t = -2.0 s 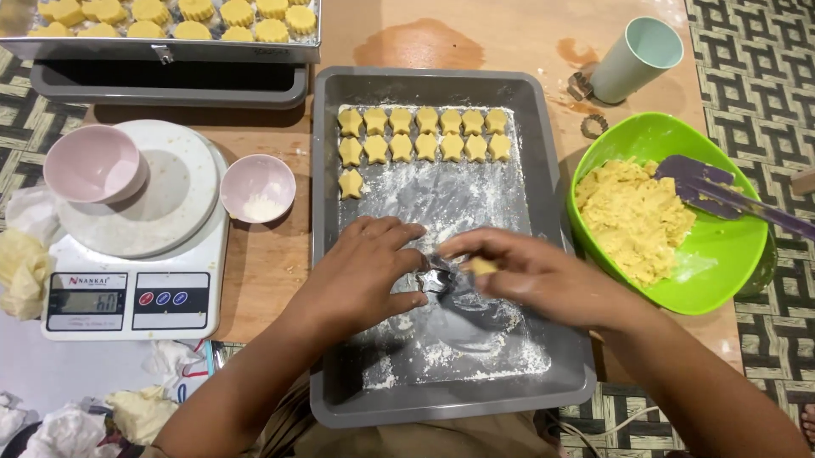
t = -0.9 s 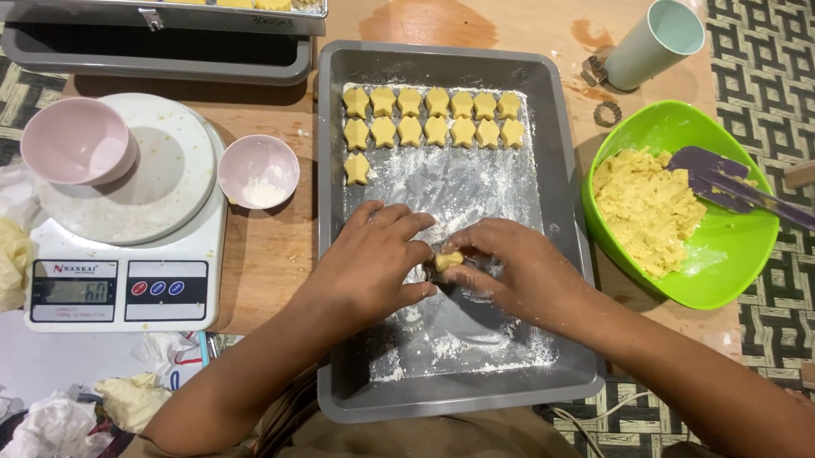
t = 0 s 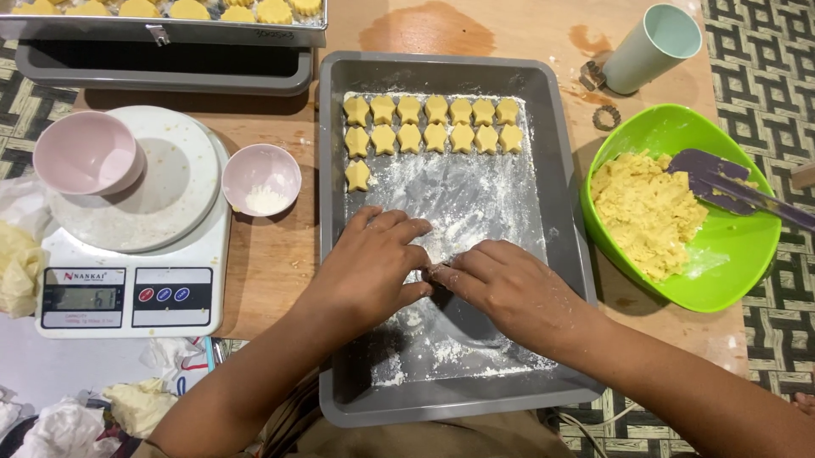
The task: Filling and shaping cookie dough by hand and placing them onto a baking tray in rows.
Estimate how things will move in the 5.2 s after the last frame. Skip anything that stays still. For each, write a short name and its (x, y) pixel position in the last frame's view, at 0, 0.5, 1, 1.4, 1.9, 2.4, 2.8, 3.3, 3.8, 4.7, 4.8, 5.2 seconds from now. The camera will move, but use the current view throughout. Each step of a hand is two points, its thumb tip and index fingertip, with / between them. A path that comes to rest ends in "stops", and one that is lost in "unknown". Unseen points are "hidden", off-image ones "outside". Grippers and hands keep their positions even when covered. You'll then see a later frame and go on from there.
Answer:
right hand: (454, 288)/(447, 278) (452, 289)/(448, 265) (455, 268)/(438, 267) (465, 292)/(453, 269) (472, 288)/(464, 281) (730, 204)/(736, 143) (532, 310)/(443, 269) (512, 312)/(430, 285) (507, 313)/(435, 291) (516, 299)/(435, 278) (512, 296)/(437, 277) (523, 298)/(442, 274)

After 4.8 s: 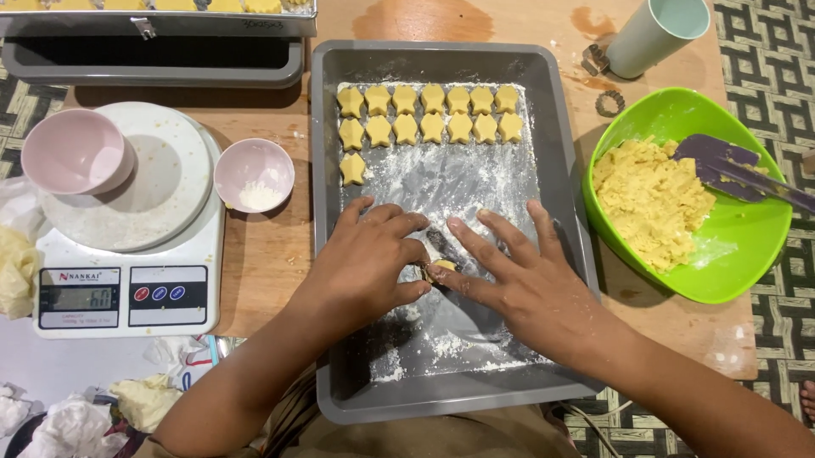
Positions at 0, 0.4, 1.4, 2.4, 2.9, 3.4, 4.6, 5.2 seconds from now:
right hand: (512, 289)/(434, 271) (523, 291)/(439, 268) (501, 279)/(431, 274) (525, 295)/(449, 255) (525, 293)/(440, 269) (508, 296)/(438, 265) (493, 291)/(431, 270) (511, 286)/(429, 276)

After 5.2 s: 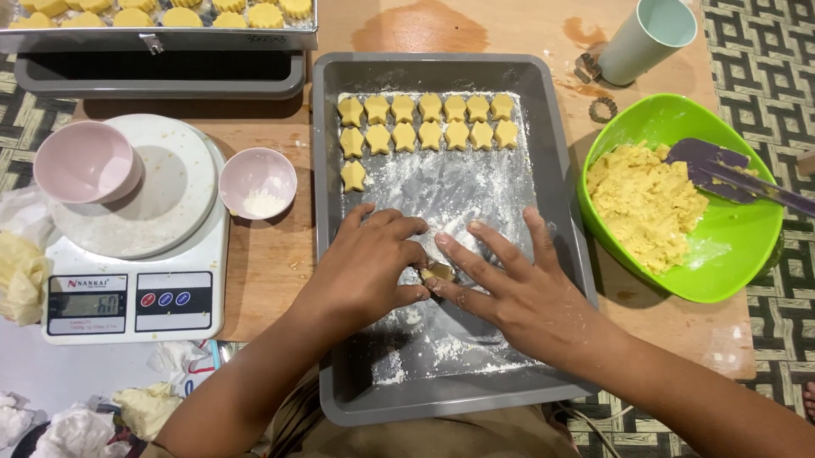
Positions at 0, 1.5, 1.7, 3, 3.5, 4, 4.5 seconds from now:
right hand: (510, 286)/(429, 277) (514, 290)/(434, 274) (529, 296)/(445, 264) (534, 301)/(441, 279) (513, 291)/(443, 274) (524, 295)/(447, 271) (454, 324)/(434, 263)

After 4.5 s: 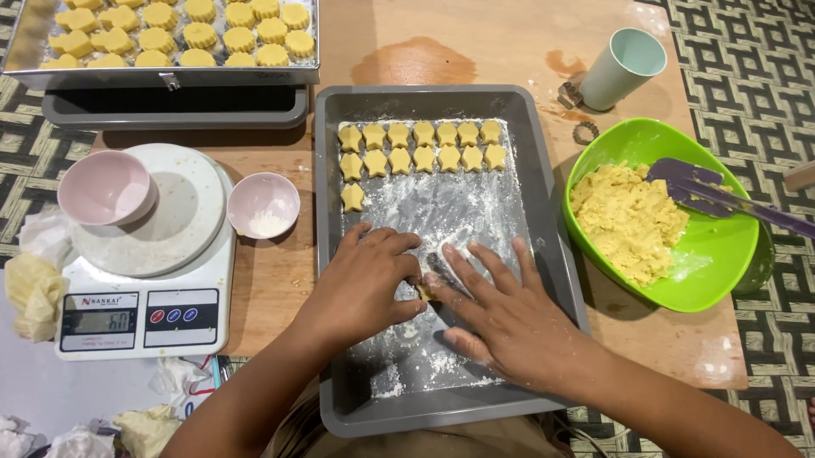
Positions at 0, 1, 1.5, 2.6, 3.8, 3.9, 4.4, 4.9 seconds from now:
small metal cookie cutter: (425, 291) (432, 290) (430, 293) (433, 292) (438, 343) (447, 326) (467, 260) (463, 212)
small piece of yellow dough: (424, 291) (436, 285) (431, 293) (433, 292) (440, 346) (449, 327) (455, 270) (461, 212)
left hand: (424, 305)/(417, 287) (422, 304)/(417, 285) (441, 313)/(436, 272) (428, 308)/(420, 286) (440, 226)/(428, 225) (440, 227)/(429, 225) (435, 224)/(427, 226) (433, 217)/(430, 200)
right hand: (448, 336)/(428, 277) (450, 338)/(428, 292) (471, 251)/(452, 209) (457, 240)/(447, 225) (437, 358)/(440, 342) (447, 345)/(426, 316) (475, 271)/(471, 261) (479, 209)/(455, 191)

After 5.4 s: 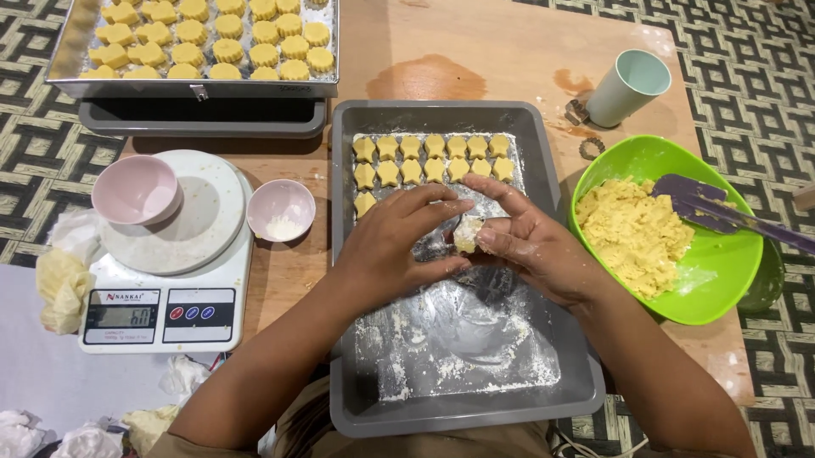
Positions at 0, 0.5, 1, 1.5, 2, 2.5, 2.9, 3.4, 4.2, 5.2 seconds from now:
small metal cookie cutter: (467, 237) (456, 233) (459, 246) (457, 253) (461, 246) (466, 246) (466, 246) (466, 253) (465, 265) (444, 225)
small piece of yellow dough: (467, 237) (456, 233) (459, 246) (457, 253) (461, 246) (466, 246) (466, 246) (466, 253) (466, 266) (444, 225)
left hand: (465, 260)/(471, 206) (459, 258)/(455, 211) (454, 263)/(461, 224) (455, 267)/(460, 231) (459, 269)/(463, 223) (467, 271)/(474, 216) (462, 264)/(468, 223) (460, 268)/(471, 223) (466, 284)/(470, 239) (461, 253)/(448, 202)
right hand: (477, 235)/(464, 178) (489, 256)/(465, 193) (479, 241)/(472, 225) (469, 244)/(473, 236) (658, 224)/(687, 218) (517, 235)/(525, 167) (456, 268)/(470, 175) (472, 257)/(479, 172) (469, 252)/(475, 172) (468, 257)/(474, 255)

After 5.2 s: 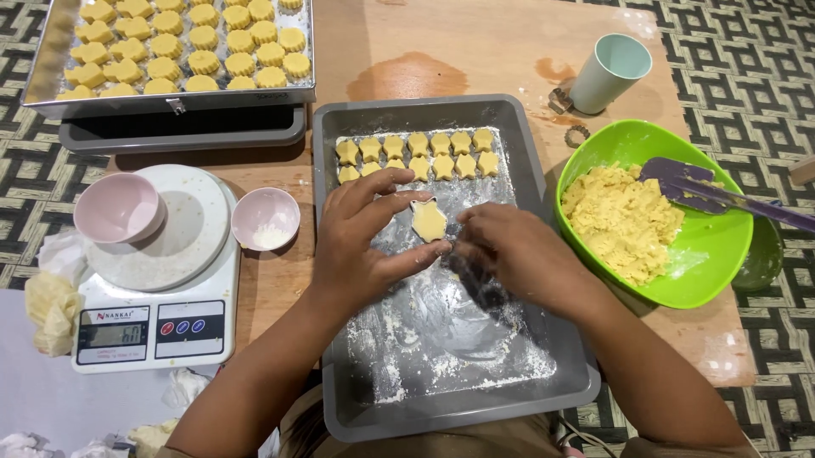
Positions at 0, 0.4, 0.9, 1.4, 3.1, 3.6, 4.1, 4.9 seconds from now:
small metal cookie cutter: (428, 220) (453, 247) (455, 252) (458, 236) (429, 219) (430, 218) (429, 221) (434, 216)
small piece of yellow dough: (428, 220) (453, 247) (455, 252) (458, 235) (429, 219) (430, 218) (429, 221) (434, 216)
left hand: (447, 247)/(430, 197) (452, 269)/(455, 220) (450, 273)/(460, 232) (450, 268)/(443, 203) (441, 246)/(431, 201) (442, 244)/(432, 200) (440, 247)/(430, 203) (446, 243)/(436, 198)
right hand: (457, 251)/(464, 248) (471, 237)/(455, 193) (447, 269)/(445, 188) (454, 251)/(459, 174) unknown

